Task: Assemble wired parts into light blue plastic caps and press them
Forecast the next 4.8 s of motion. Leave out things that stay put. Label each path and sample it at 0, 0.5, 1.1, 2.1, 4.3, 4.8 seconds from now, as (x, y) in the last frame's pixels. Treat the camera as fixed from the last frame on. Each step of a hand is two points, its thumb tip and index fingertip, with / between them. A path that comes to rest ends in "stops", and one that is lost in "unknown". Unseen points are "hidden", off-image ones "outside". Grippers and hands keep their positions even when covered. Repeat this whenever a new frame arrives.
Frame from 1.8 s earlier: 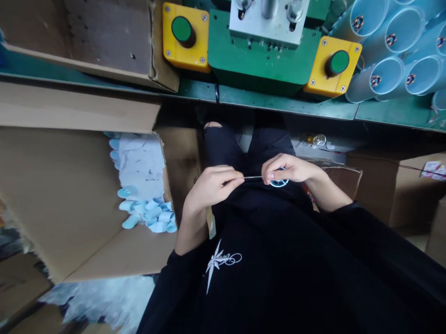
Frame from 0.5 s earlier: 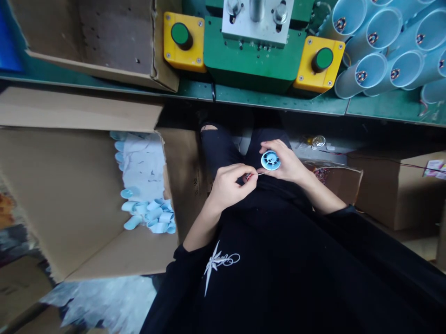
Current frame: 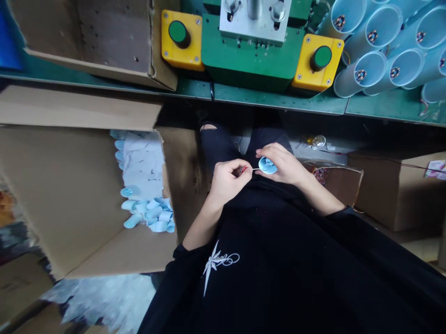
light blue plastic cap: hidden hidden hidden hidden (159, 163) (174, 169)
left hand: (248, 168)/(251, 173) (248, 165)/(251, 170) (250, 163)/(251, 169) (261, 166)/(259, 167) (162, 166)/(158, 156) (179, 159)/(177, 161)
right hand: (256, 173)/(253, 152) (256, 174)/(252, 153) (255, 172)/(250, 154) (257, 169)/(246, 155) (288, 150)/(289, 146) (285, 162)/(284, 154)

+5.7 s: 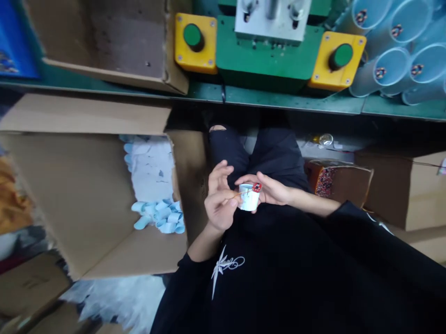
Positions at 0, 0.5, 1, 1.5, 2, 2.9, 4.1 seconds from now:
light blue plastic cap: (249, 197) (282, 197) (305, 165) (286, 165) (280, 170) (278, 167) (275, 163)
small part with orange wires: (257, 187) (271, 184) (245, 157) (266, 179) (276, 186) (266, 180) hidden
left hand: (234, 197)/(238, 204) (266, 186)/(266, 155) (251, 168)/(254, 169) (262, 185)/(247, 198) (274, 189)/(258, 196) (275, 174)/(276, 180) (276, 162)/(274, 162)
right hand: (255, 174)/(235, 183) (283, 199)/(260, 181) (326, 147)/(289, 150) (275, 180)/(279, 155) (271, 180)/(272, 164) (271, 173)/(268, 162) (269, 168)/(264, 155)

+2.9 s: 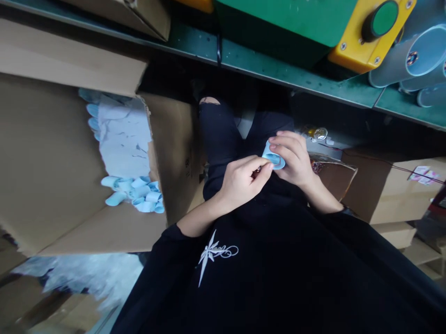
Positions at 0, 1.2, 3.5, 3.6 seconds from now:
white paper sheet: (124, 139) (124, 139) (31, 137) (23, 145)
left hand: (270, 164)/(270, 171) (272, 151)/(270, 150) outside/(27, 127) outside/(31, 128)
right hand: (265, 162)/(264, 150) (264, 156)/(260, 142) (156, 147)/(113, 89) (143, 158)/(87, 104)

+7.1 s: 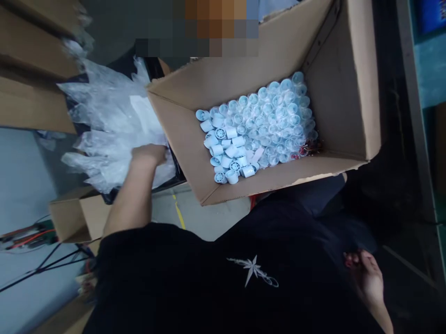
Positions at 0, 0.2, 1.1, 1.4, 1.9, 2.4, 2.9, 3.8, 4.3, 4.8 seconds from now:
light blue plastic cap: hidden hidden (379, 303) (412, 326) (410, 320) (413, 324) (414, 324) (410, 321) (403, 315) (394, 309)
small part with orange wires: hidden hidden (361, 270) (405, 285) (401, 325) (385, 312) (382, 311) (382, 307) (376, 301) (387, 304)
right hand: (359, 252)/(359, 255) (355, 251)/(353, 251) (382, 317)/(366, 281) outside/(410, 306) (385, 305)/(432, 321) (386, 306)/(442, 333) (388, 307)/outside (383, 303)/(436, 329) (381, 301)/(425, 320) (374, 297)/(410, 306)

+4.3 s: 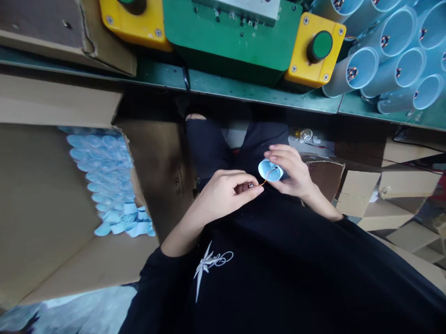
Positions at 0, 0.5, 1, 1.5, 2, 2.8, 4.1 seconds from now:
light blue plastic cap: (270, 170) (267, 172) (270, 166) (266, 171) (262, 167) (261, 181) hidden
small part with orange wires: (256, 185) (257, 179) (258, 172) (266, 168) hidden hidden hidden
left hand: (261, 187)/(257, 188) (268, 174)/(268, 169) (259, 177)/(267, 168) (263, 171)/(264, 165) (265, 171)/(265, 166) (269, 178)/(265, 144) (348, 149)/(347, 132)
right hand: (264, 176)/(266, 160) (259, 180)/(259, 161) (262, 173)/(264, 153) (257, 178)/(256, 158) (256, 175)/(253, 155) (256, 186)/(254, 172) (436, 113)/outside

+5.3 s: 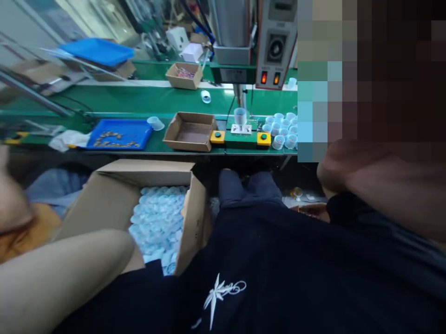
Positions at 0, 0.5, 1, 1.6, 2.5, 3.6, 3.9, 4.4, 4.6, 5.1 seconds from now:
light blue plastic cap: hidden hidden hidden hidden (173, 222) (243, 166) (254, 161) (258, 152) (261, 150) (256, 154)
small wired part: hidden hidden hidden hidden hidden hidden (242, 166) (235, 154) (240, 151) (245, 155)

